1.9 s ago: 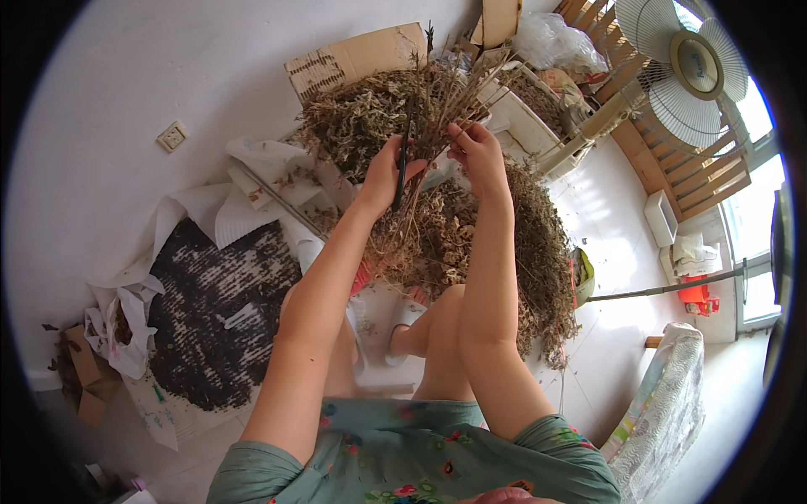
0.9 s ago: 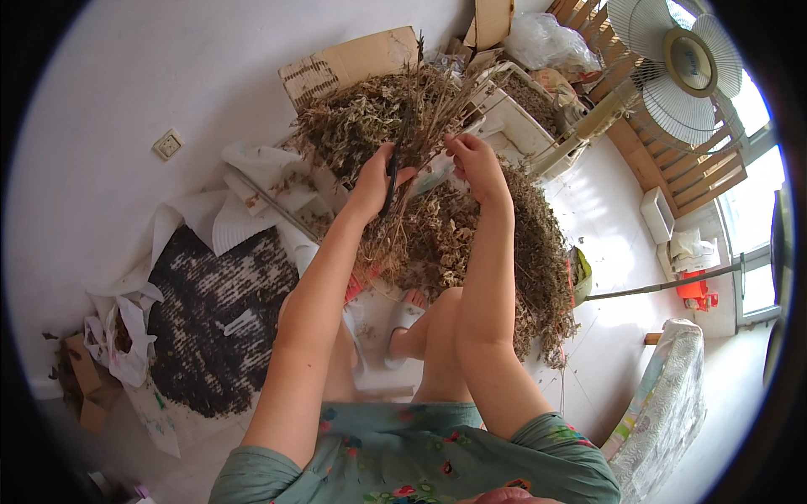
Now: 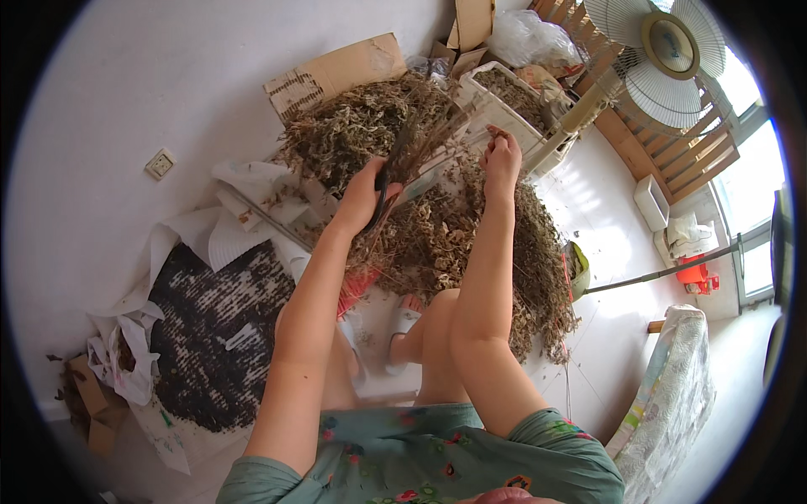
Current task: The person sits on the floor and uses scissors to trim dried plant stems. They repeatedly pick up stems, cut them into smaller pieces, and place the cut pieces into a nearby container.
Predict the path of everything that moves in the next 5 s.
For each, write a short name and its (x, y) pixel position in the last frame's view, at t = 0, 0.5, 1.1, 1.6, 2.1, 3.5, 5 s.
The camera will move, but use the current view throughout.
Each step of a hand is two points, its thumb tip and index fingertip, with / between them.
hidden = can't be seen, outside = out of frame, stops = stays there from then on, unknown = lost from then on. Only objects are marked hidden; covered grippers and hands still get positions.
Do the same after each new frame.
black scissors: (382, 184) (301, 168) (365, 166) (319, 166) (298, 166) (343, 177) (280, 179)
bundle of bare dried stems: (401, 166) (310, 149) (457, 138) (637, 385) (503, 465) stops
left hand: (393, 172)/(387, 173) (318, 147)/(308, 138) (384, 149)/(376, 133) (336, 151)/(337, 142) (312, 152)/(317, 151) (363, 166)/(364, 157) (282, 160)/(282, 150)
right hand: (499, 132)/(491, 131) (394, 142)/(419, 112) (451, 121)/(444, 121) (633, 360)/(639, 364) (542, 483)/(553, 491) (475, 295)/(473, 291) (370, 268)/(368, 262)

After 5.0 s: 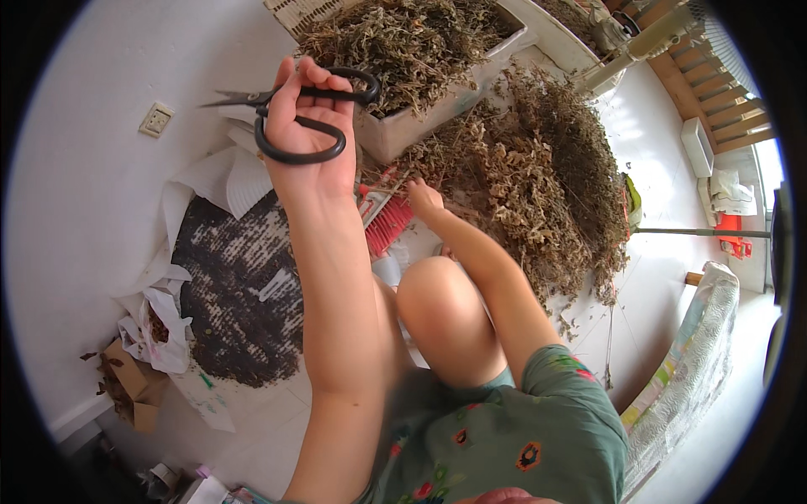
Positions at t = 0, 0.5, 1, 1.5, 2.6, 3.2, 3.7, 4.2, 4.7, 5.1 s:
black scissors: (293, 107) (283, 120) (279, 117) (308, 105) (356, 112) (382, 111) (383, 107) (363, 104) (351, 108) (364, 119)
few thin bare stalks: (393, 192) (420, 207) (431, 203) (546, 280) hidden hidden hidden hidden hidden hidden
single thin dried stalk: hidden hidden hidden hidden hidden hidden (550, 231) (636, 274) (607, 422) (584, 376)
left hand: (292, 81)/(290, 68) (280, 98)/(277, 81) (281, 92)/(276, 76) (318, 80)/(319, 71) (363, 95)/(367, 82) (398, 100)/(402, 82) (400, 96)/(404, 79) (374, 91)/(383, 77) (364, 94)/(371, 82) (376, 105)/(382, 91)
right hand: (412, 197)/(410, 190) (425, 212)/(424, 209) (435, 212)/(436, 209) (576, 325)/(576, 307) (559, 323)/(568, 309) (557, 205)/(563, 182) (561, 241)/(561, 240) (648, 303)/(645, 300) (593, 430)/(591, 429) (564, 383)/(572, 379)

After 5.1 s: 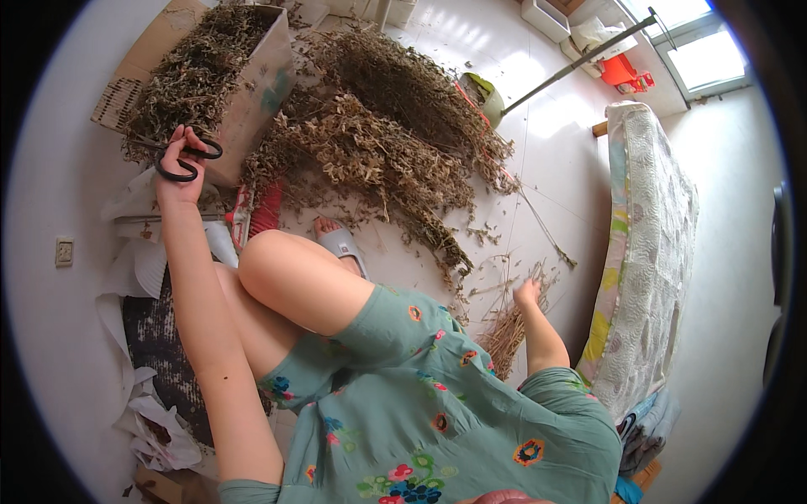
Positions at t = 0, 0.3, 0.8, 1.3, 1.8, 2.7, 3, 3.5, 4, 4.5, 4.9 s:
black scissors: (179, 154) (190, 138) (183, 136) (202, 127) (194, 142) (247, 99) (234, 76) (202, 109) (188, 113) (176, 112) (166, 109)
bunch of leafy dried stems: (397, 103) (397, 103) (402, 108) (487, 73) (535, 32) outside outside (329, 40) (302, 45) (224, 52) (213, 40)
left hand: (182, 140)/(183, 127) (197, 125)/(198, 111) (190, 123)/(192, 109) (208, 111)/(209, 100) (197, 128)/(197, 118) (249, 80)/(257, 60) (249, 56)/(242, 47) (198, 129)/(193, 108) (187, 130)/(180, 116) (187, 116)/(177, 111) (190, 95)/(180, 91)
right hand: (518, 291)/(525, 283) (432, 175)/(436, 154) (408, 145)/(409, 121) (499, 88)/(515, 67) (566, 37)/(575, 18) outside outside (396, 4)/outside (407, 17)/(404, 5) (508, 79)/(505, 76) (419, 102)/(419, 104)

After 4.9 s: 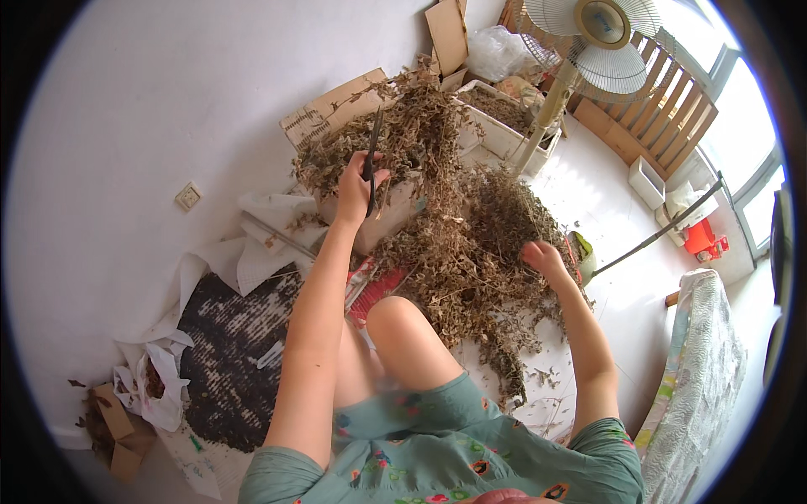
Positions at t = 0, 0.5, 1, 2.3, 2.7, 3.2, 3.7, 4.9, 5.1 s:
black scissors: (371, 164) (423, 178) (370, 196) (380, 178) (335, 167) (384, 177) (305, 191) (322, 184) (331, 185)
bunch of leafy dried stems: (416, 132) (489, 111) (498, 154) (484, 159) (491, 152) (362, 132) (296, 152) (317, 159) (327, 156)
left hand: (394, 167)/(386, 158) (425, 187)/(418, 169) (411, 180)/(409, 172) (384, 174)/(389, 175) (352, 160)/(345, 157) (400, 169)/(384, 167) (323, 185)/(308, 182) (334, 174)/(321, 173) (338, 174)/(334, 174)
right hand: (537, 245)/(536, 247) (512, 114)/(486, 121) (528, 156)/(530, 157) (548, 199)/(528, 167) (546, 212)/(536, 175) (430, 220)/(412, 179) (403, 178)/(393, 175) (514, 80)/(500, 62) (591, 59)/(575, 36)

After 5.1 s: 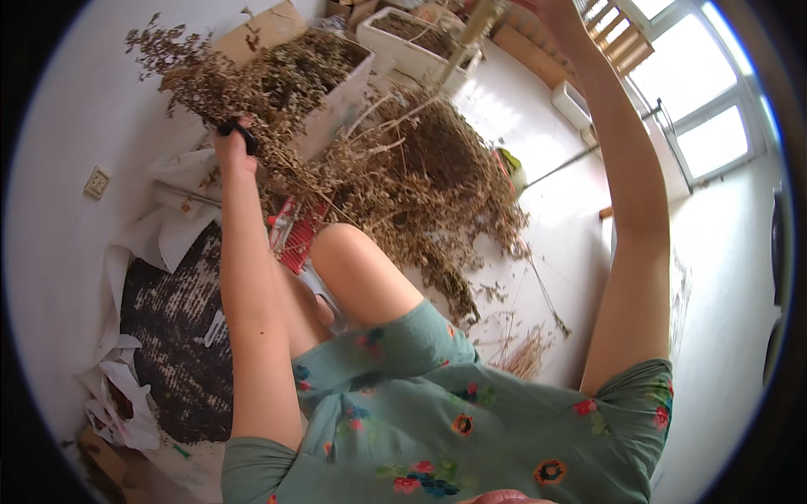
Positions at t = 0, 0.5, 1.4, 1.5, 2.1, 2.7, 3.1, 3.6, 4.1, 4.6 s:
black scissors: (235, 129) (207, 145) (200, 147) (201, 150) (269, 122) (291, 110) (282, 111) (287, 119) (291, 118) (296, 120)
bunch of leafy dried stems: (227, 98) (219, 131) (223, 134) (218, 130) (235, 91) (301, 60) (359, 46) (339, 79) (344, 86) (351, 73)
left hand: (240, 116)/(236, 117) (209, 124)/(215, 117) (218, 124)/(216, 122) (219, 126)/(217, 125) (285, 104)/(262, 104) (299, 95)/(285, 99) (283, 96)/(284, 93) (297, 114)/(302, 117) (301, 107)/(307, 116) (305, 113)/(309, 119)
right hand: outside (601, 247)/(596, 260) (572, 387)/(567, 396) (577, 380)/(572, 389) (335, 114)/(344, 86) (321, 74)/(334, 69) (388, 69)/(392, 62) (383, 90)/(385, 84) (386, 95)/(383, 86) (393, 88)/(396, 80)

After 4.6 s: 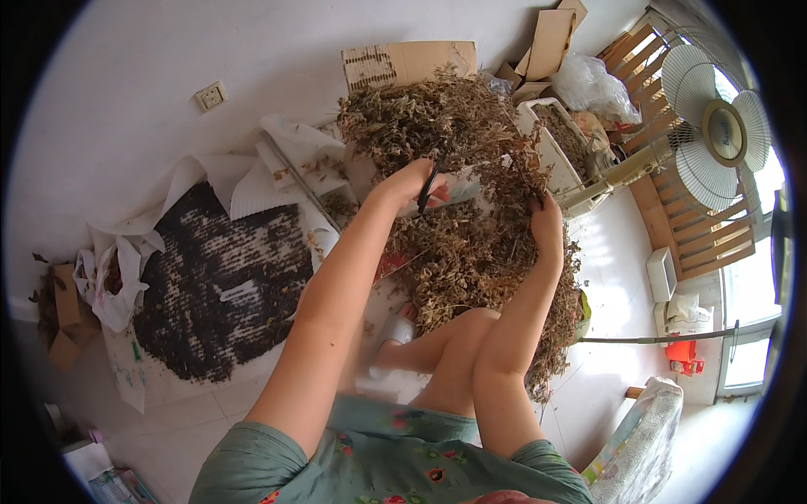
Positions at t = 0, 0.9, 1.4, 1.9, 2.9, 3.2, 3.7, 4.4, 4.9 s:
black scissors: (431, 178) (430, 174) (423, 166) (437, 172) (443, 183) (433, 167) (439, 171) (443, 176) (430, 161)
bunch of leafy dried stems: (504, 161) (490, 167) (485, 160) (494, 156) (497, 155) (500, 145) (476, 157) (488, 153) (463, 143)
left hand: (443, 177)/(443, 184) (440, 180)/(438, 184) (431, 162)/(431, 168) (441, 177)/(442, 179) (459, 180)/(457, 185) (447, 160)/(449, 163) (446, 163)/(442, 182) (439, 163)/(434, 187) (439, 157)/(439, 159)
right hand: (534, 201)/(540, 193) (523, 201)/(525, 194) (516, 191)/(519, 184) (517, 192)/(516, 183) (511, 179)/(510, 172) (512, 171)/(515, 162) (496, 182)/(495, 176) (511, 177)/(516, 168) (498, 180)/(491, 158)

